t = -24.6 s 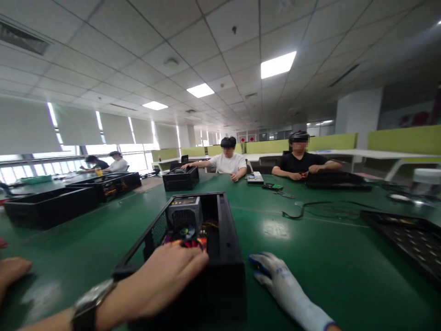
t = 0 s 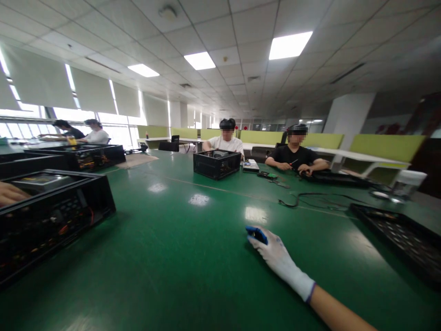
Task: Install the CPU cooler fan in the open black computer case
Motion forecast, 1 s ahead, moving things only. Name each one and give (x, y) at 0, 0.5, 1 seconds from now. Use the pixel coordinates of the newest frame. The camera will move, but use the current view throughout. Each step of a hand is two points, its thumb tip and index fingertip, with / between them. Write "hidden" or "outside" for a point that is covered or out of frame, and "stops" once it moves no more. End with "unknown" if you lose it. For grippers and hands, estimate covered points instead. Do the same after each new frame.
open black computer case: (216, 164) (221, 178) (246, 228)
right hand: (249, 237)/(247, 231) (252, 236)/(248, 228) (270, 221)/(267, 215)

